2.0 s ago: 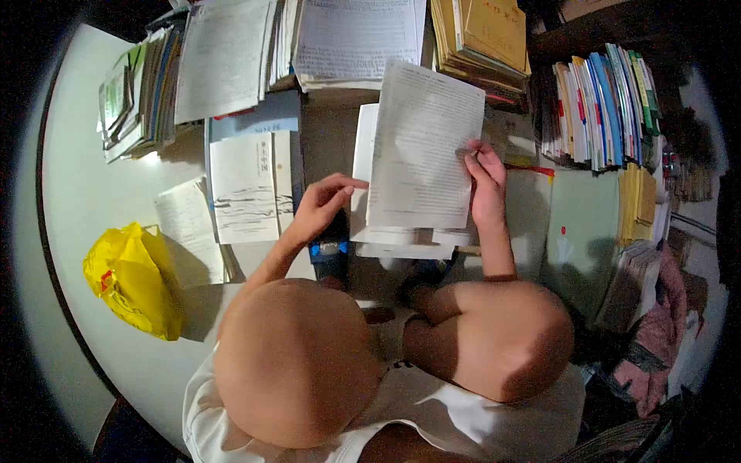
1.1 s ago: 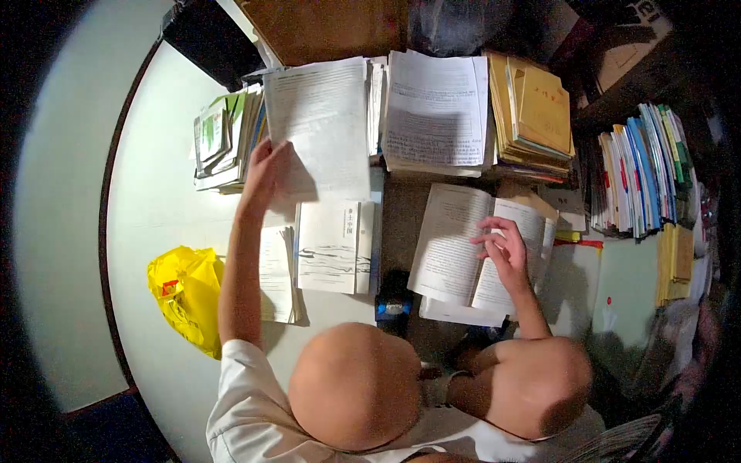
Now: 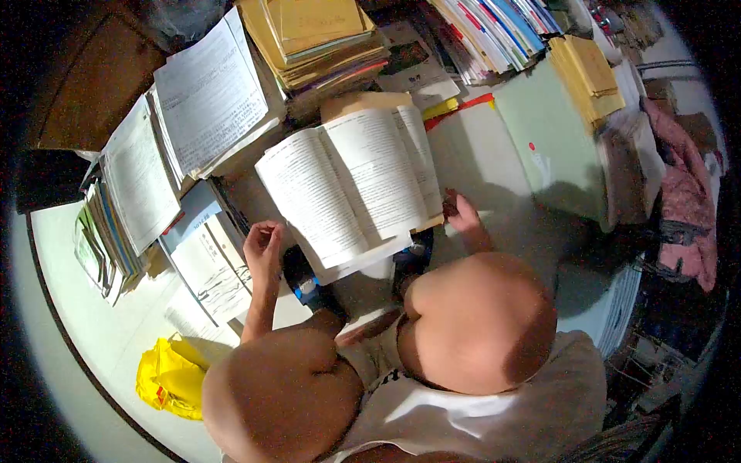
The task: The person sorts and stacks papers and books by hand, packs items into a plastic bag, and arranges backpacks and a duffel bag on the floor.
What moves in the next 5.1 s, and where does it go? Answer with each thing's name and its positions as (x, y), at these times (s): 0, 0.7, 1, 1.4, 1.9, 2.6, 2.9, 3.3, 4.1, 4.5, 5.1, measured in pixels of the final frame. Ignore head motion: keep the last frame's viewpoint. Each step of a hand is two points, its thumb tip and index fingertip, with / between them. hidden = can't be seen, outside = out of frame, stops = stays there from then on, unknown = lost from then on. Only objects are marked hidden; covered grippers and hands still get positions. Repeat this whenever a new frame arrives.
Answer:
fold-out exam paper: (353, 183) (340, 188) (364, 186) (358, 187) (367, 184) (153, 201) (138, 182) (137, 176) stops
thick stack of printed papers: (365, 262) (365, 262) (365, 262) (365, 262) (365, 262) (365, 262) (365, 262) (365, 262) (321, 214) (342, 189) (344, 184)
left hand: (279, 227)/(279, 227) (243, 240)/(237, 221) (314, 225)/(317, 201) (335, 226)/(333, 206) (319, 216)/(315, 192) (132, 233)/(136, 234) (124, 212)/(117, 209) (177, 227)/(147, 196) (291, 228)/(280, 215) (292, 240)/(273, 220) (300, 208)/(297, 190)
right hand: (457, 194)/(447, 193) (464, 174)/(466, 167) (441, 187)/(448, 169) (418, 220)/(418, 200) (399, 168)/(402, 154) (358, 163)/(351, 150) (356, 170)/(352, 160) (380, 170)/(379, 163) (355, 193)/(356, 174) (371, 202)/(371, 180) (379, 161)/(377, 151)

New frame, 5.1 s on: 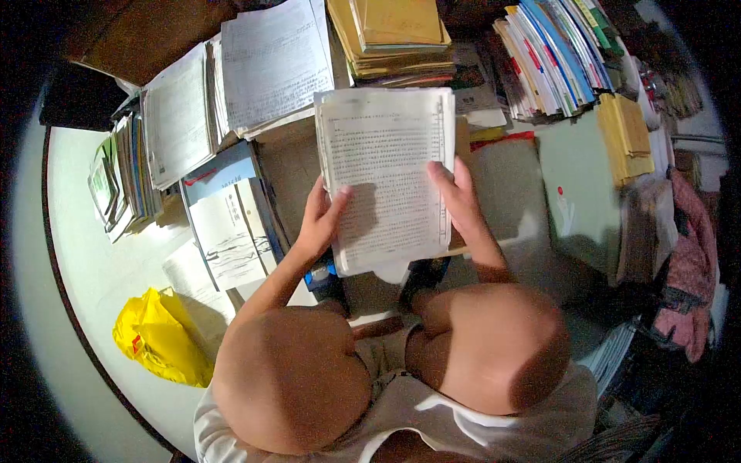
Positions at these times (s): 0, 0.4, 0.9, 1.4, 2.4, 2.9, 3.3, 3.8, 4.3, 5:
thick stack of printed papers: (388, 181) (382, 195) (379, 194) (328, 176) (166, 120) (173, 118) (173, 118) (173, 118) hidden hidden
large tan envelope: (461, 145) (461, 145) (461, 145) (461, 145) (461, 145) (425, 184) (411, 171) (180, 118) (171, 115) (179, 110)
left hand: (346, 190)/(346, 173) (330, 194)/(344, 183) (333, 198)/(339, 186) (291, 206)/(284, 184) (136, 152)/(130, 141) (370, 201)/(364, 175) (370, 203)/(367, 189) (137, 135)/(148, 142) (140, 132)/(135, 129) (158, 119)/(148, 103)
right hand: (432, 166)/(430, 157) (422, 181)/(420, 175) (421, 179)/(419, 170) (379, 186)/(383, 153) (240, 78)/(240, 68) (464, 174)/(464, 173) (455, 180)/(460, 164) (229, 93)/(217, 77) (209, 96)/(200, 84) (332, 16)/(325, 10)

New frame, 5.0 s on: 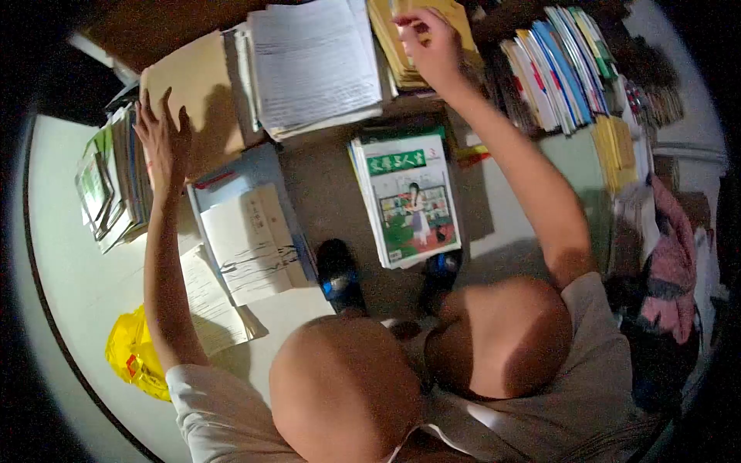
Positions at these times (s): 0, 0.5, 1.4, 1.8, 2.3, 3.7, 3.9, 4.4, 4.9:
stack of magazines with green illustrated cover: (409, 200) (414, 203) (414, 201) (412, 201) (419, 199) (361, 173) stops
physics workbook with red and green title: (475, 108) (475, 108) (475, 108) (475, 108) (475, 108) (475, 108) (474, 102) (479, 104) (471, 164)
left hand: (178, 108)/(170, 87) (391, 213)/(362, 185) (381, 195)/(379, 195) (381, 197)/(371, 195) (557, 173)/(546, 113) (434, 199)/(441, 170) stops
right hand: (405, 27)/(398, 20) (445, 197)/(455, 179) (438, 188)/(437, 175) (442, 187)/(444, 175) (442, 193)/(444, 179) (466, 162)/(477, 151) (465, 142)/(483, 126) (487, 133)/(492, 126) (486, 211)/(490, 203)

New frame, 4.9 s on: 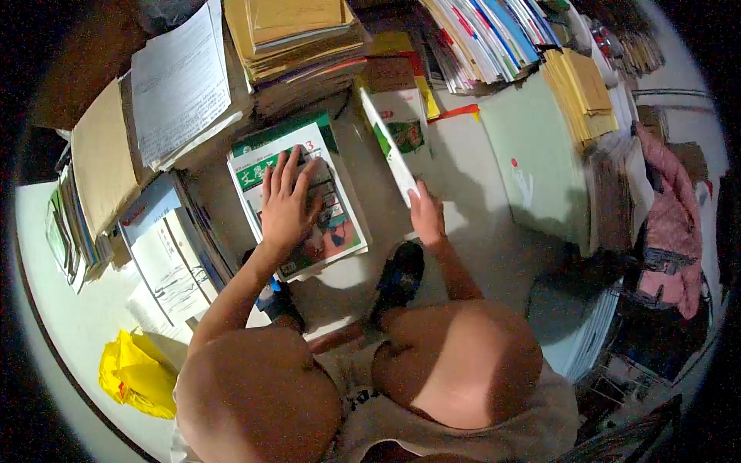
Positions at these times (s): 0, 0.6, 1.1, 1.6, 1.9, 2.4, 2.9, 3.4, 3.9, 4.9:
physics workbook with red and green title: (399, 139) (360, 171) (322, 195) (309, 205) (309, 203) (309, 205) (309, 205) (311, 203) (313, 200) hidden
white booklet with green chevron: hidden hidden hidden hidden hidden (377, 185) (377, 185) (381, 184) (466, 163) (282, 233)
left hand: (316, 195)/(313, 160) (354, 171)/(354, 167) (279, 220)/(292, 214) (254, 210)/(272, 214) (254, 210)/(274, 217) (256, 209)/(274, 210) (262, 211)/(273, 207) (258, 210)/(270, 204) (257, 213)/(267, 200) (276, 218)/(265, 191)
right hand: (412, 193)/(418, 182) (372, 260)/(375, 230) (384, 209)/(376, 194) (365, 207)/(368, 186) (370, 200)/(374, 192) (398, 190)/(397, 185) (387, 197)/(386, 188) (395, 192)/(395, 183) (502, 171)/(508, 160) (340, 204)/(357, 173)

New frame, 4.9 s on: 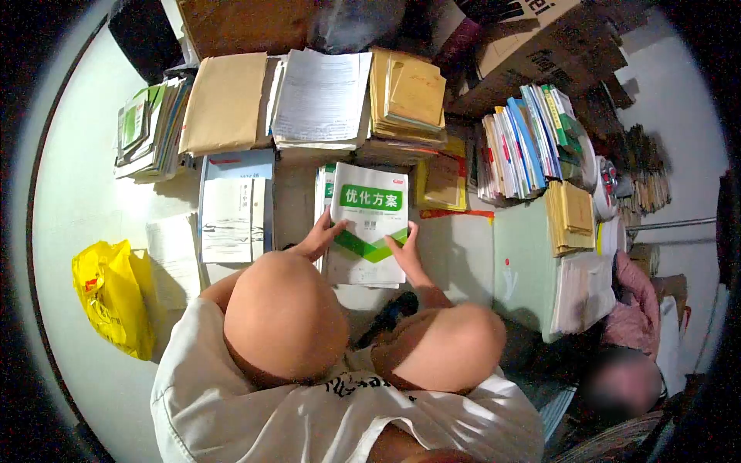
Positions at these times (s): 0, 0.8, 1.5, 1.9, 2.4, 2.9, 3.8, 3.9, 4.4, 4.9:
white booklet with green chevron: (368, 225) (405, 236) (464, 247) (443, 258) (438, 251) (431, 250) (427, 240) stops
small brown notebooks with red lettering: (442, 182) (442, 182) (442, 182) (442, 182) (442, 182) (442, 182) (441, 175) (443, 175) (460, 208) (437, 208)
left hand: (347, 223)/(344, 204) (363, 242)/(372, 226) (373, 255)/(385, 234) (368, 253)/(382, 235) (371, 251)/(383, 233) (372, 250)/(385, 234) (371, 249)/(383, 234) (372, 248)/(384, 233) (372, 248)/(384, 234) (372, 228)/(370, 201)
right hand: (388, 236)/(406, 222) (415, 234)/(401, 225) (469, 264)/(468, 260) (451, 267)/(446, 267) (445, 260)/(440, 256) (444, 254)/(453, 253) (443, 189)/(459, 186) (444, 188)/(458, 186) (464, 218)/(466, 218) (458, 230)/(466, 227)

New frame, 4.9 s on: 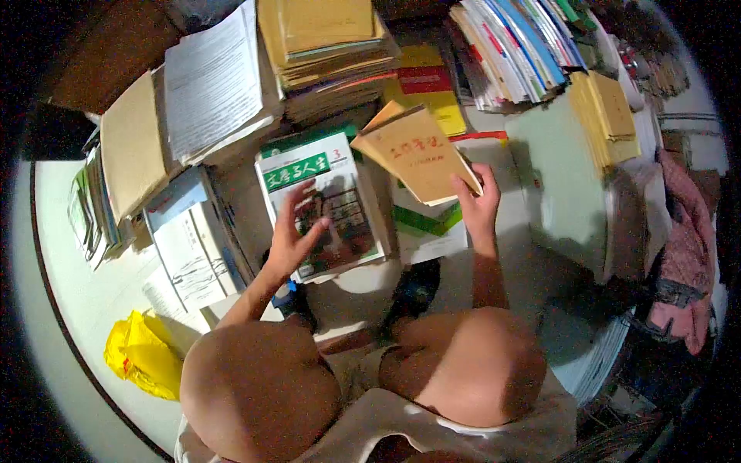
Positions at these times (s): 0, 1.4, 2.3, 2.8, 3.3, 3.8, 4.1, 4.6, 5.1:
small brown notebooks with red lettering: (417, 154) (337, 224) outside (323, 8) (327, 17) stops
left hand: (326, 222)/(311, 186) (308, 211)/(309, 204) (310, 217)/(304, 207) (312, 217)/(303, 207) (316, 211)/(311, 206) (321, 207)/(315, 204) stops
right hand: (457, 178)/(467, 169) (374, 217)/(376, 205) outside (344, 8)/(361, 1) (416, 78)/(436, 72) (399, 123)/(404, 126) (401, 123)/(410, 112) stops

